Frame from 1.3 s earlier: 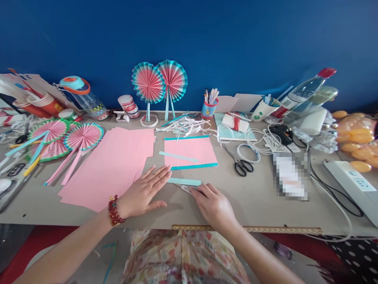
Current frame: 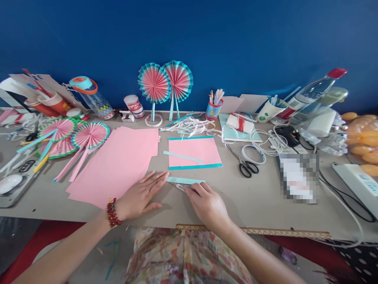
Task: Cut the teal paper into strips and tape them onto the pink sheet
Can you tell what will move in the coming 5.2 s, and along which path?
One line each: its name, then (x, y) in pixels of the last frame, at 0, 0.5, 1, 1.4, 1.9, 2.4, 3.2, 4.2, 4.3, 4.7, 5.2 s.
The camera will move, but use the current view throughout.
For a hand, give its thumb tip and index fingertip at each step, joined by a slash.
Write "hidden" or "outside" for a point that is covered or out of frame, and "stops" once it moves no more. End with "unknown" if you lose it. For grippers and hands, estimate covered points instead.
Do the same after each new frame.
small white craft knife: (181, 188) (177, 187) (178, 187) (177, 187) (177, 187) (173, 186) (166, 200) (202, 204) (202, 204) (202, 205) (203, 207)
left hand: (162, 205)/(168, 177) (162, 205)/(167, 177) (152, 193)/(159, 173) (152, 187)/(157, 165) (151, 185)/(157, 164) (151, 185)/(156, 163) (154, 186)/(161, 166) (170, 176)/(169, 178) (173, 178)/(172, 177) (177, 179)/(179, 181) (177, 186)/(182, 183)
right hand: (192, 192)/(186, 188) (188, 192)/(182, 187) (189, 192)/(183, 187) (189, 191)/(183, 187) (188, 191)/(182, 187) (186, 191)/(180, 187) (179, 203)/(173, 199) (218, 211)/(208, 203) (218, 211)/(208, 203) (218, 213)/(209, 204) (219, 215)/(212, 207)

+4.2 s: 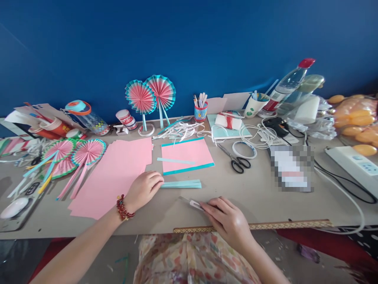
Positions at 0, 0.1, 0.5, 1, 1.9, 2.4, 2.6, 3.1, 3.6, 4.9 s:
small white craft knife: (196, 205) (196, 205) (196, 206) (196, 208) (229, 195) (214, 191) (214, 191) (211, 189) (211, 190) (207, 193)
light teal paper strip: hidden hidden hidden (181, 190) (174, 194) (179, 179) (178, 179) stops
left hand: (163, 182)/(163, 184) (166, 183)/(166, 183) (170, 184)/(173, 186) (171, 190)/(176, 187) (172, 189)/(174, 189) (179, 193)/(184, 186) (174, 190)/(183, 186) (176, 192)/(182, 190) (178, 190)/(182, 187) (188, 215)/(195, 189)
right hand: (211, 211)/(201, 204) (211, 210)/(201, 204) (212, 213)/(202, 205) (213, 215)/(204, 207) (232, 206)/(229, 197) (224, 202)/(218, 196) (224, 200)/(217, 194) (225, 196)/(217, 190) (224, 198)/(215, 192) (221, 197)/(213, 193)

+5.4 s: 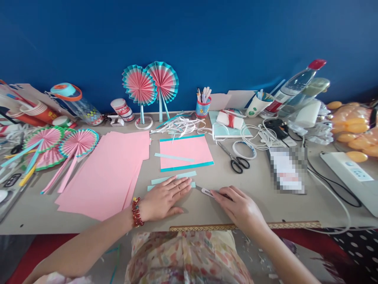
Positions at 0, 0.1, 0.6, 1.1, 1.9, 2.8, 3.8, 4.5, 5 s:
small white craft knife: (207, 192) (206, 193) (203, 193) (202, 193) (198, 194) (194, 194) (187, 195) (181, 195) (176, 195)
right hand: (221, 197)/(211, 193) (220, 197)/(211, 193) (217, 198)/(208, 194) (216, 198)/(206, 195) (212, 198)/(201, 195) (207, 199)/(197, 195) (199, 199)/(191, 196) (193, 199)/(186, 197) (188, 199)/(181, 196)

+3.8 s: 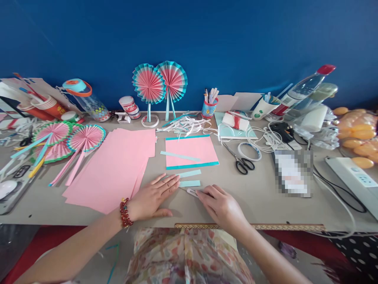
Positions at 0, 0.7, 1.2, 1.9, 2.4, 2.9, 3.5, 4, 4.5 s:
small white craft knife: (193, 192) (186, 192) (182, 192) (178, 193) (175, 193) (173, 193) (172, 193) (170, 193) (175, 193)
left hand: (174, 215)/(182, 184) (165, 207)/(173, 180) unknown
right hand: (205, 197)/(197, 194) (199, 197)/(191, 195) (194, 197)/(187, 194) (189, 197)/(183, 194) (187, 198)/(180, 195) (185, 198)/(178, 194) (184, 197)/(177, 194) (182, 198)/(175, 194) (187, 198)/(180, 194)

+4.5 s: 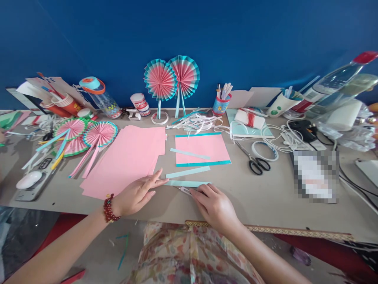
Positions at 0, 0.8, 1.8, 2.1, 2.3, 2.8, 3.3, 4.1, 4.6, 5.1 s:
small white craft knife: (185, 191) (179, 191) (182, 206) (198, 207) (200, 206) (201, 207) (222, 207) (229, 192) (228, 194) (225, 197)
folded teal paper: (187, 184) (187, 183) (187, 185) (189, 183) (190, 182) (194, 182) (201, 185) (196, 186) stops
left hand: (153, 191)/(160, 171) (156, 182)/(168, 167) (165, 190)/(173, 177) (173, 184)/(175, 183) (175, 181)/(176, 184) (182, 181)/(183, 176) (185, 180)/(186, 183) (196, 190)/(199, 185) stops
right hand: (198, 197)/(191, 192) (190, 196)/(185, 192) (196, 209)/(188, 206) (214, 212)/(204, 208) (216, 212)/(206, 206) (217, 214)/(206, 208) (239, 216)/(232, 209) (243, 202)/(235, 194) (244, 205)/(233, 196) (241, 206)/(231, 199)

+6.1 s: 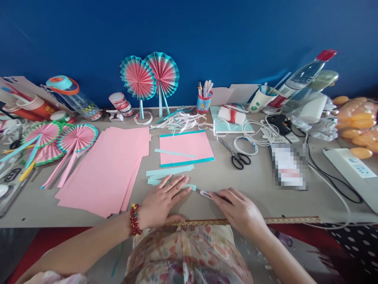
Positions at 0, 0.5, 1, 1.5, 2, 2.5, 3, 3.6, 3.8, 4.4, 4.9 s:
small white craft knife: (206, 194) (206, 196) (199, 195) (197, 195) (195, 195) (192, 195) (188, 195) (182, 194) (180, 192) (177, 193) (173, 193)
left hand: (186, 221)/(192, 188) (186, 222)/(192, 189) (186, 221)/(189, 185) (180, 219)/(185, 183) unknown
right hand: (221, 200)/(210, 195) (221, 201)/(209, 196) (213, 201)/(205, 196) (212, 201)/(203, 196) (209, 202)/(200, 196) (205, 202)/(196, 196) (201, 201)/(192, 195) (193, 201)/(186, 195) (192, 200)/(185, 194) (189, 199)/(182, 193) (184, 198)/(177, 192)

